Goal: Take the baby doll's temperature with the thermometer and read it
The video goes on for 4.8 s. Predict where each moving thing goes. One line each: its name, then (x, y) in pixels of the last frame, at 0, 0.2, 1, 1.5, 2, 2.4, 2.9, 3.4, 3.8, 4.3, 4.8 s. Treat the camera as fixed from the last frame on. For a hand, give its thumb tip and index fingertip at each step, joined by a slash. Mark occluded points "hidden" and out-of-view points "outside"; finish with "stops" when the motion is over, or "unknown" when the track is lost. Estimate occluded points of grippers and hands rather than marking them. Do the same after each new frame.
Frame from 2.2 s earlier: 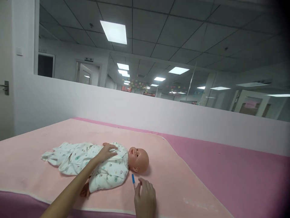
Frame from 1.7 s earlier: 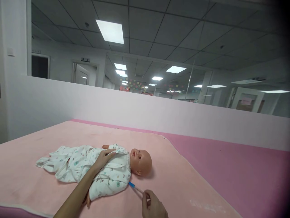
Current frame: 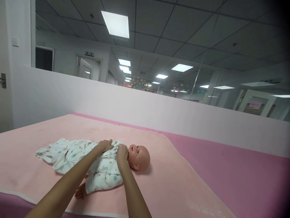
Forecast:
right hand: (122, 148)/(119, 150) (122, 150)/(119, 152) (121, 150)/(118, 149) (141, 147)/(140, 148) (146, 147)/(139, 151) (144, 150)/(142, 148) (144, 149)/(141, 146) (143, 150)/(140, 149) (144, 149)/(141, 147) (144, 149)/(141, 148) (144, 149)/(140, 151)

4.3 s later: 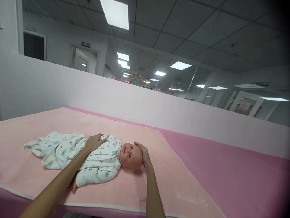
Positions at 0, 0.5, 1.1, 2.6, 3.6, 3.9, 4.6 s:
left hand: (106, 139)/(104, 136) (106, 139)/(104, 136) (106, 139)/(104, 136) (105, 139)/(104, 136) (103, 139)/(104, 135) (101, 139)/(104, 136) (100, 139)/(104, 136)

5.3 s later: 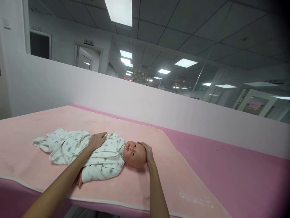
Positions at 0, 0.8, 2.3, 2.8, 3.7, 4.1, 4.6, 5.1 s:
left hand: (106, 136)/(108, 134) (107, 137)/(108, 134) (106, 137)/(107, 134) (106, 138)/(108, 134) (111, 141)/(112, 142) (110, 139)/(111, 140) (109, 139)/(111, 140) (110, 141)/(111, 142)
right hand: (142, 143)/(138, 143) (141, 143)/(137, 144) (142, 143)/(140, 141) (144, 142)/(142, 140) (128, 151)/(126, 151) (113, 144)/(110, 143) (118, 145)/(113, 144) (138, 136)/(138, 130)

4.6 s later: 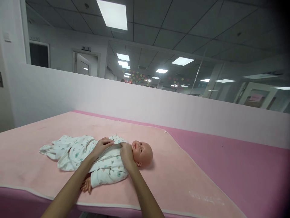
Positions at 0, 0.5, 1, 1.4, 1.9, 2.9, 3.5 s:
glass thermometer with blue end: hidden (125, 136) (121, 138) (120, 141) (119, 139) (147, 182) (151, 178)
left hand: (114, 143)/(115, 144) (115, 145)/(116, 145) (116, 147)/(116, 149) (108, 144)/(110, 138) (106, 137)/(106, 136) (128, 154)/(129, 150) (123, 157)/(127, 149)
right hand: (123, 148)/(118, 147) (143, 138)/(143, 132) (144, 137)/(146, 131) (141, 139)/(144, 135) (142, 138)/(144, 135) (156, 197)/(154, 193) (151, 184)/(150, 187)

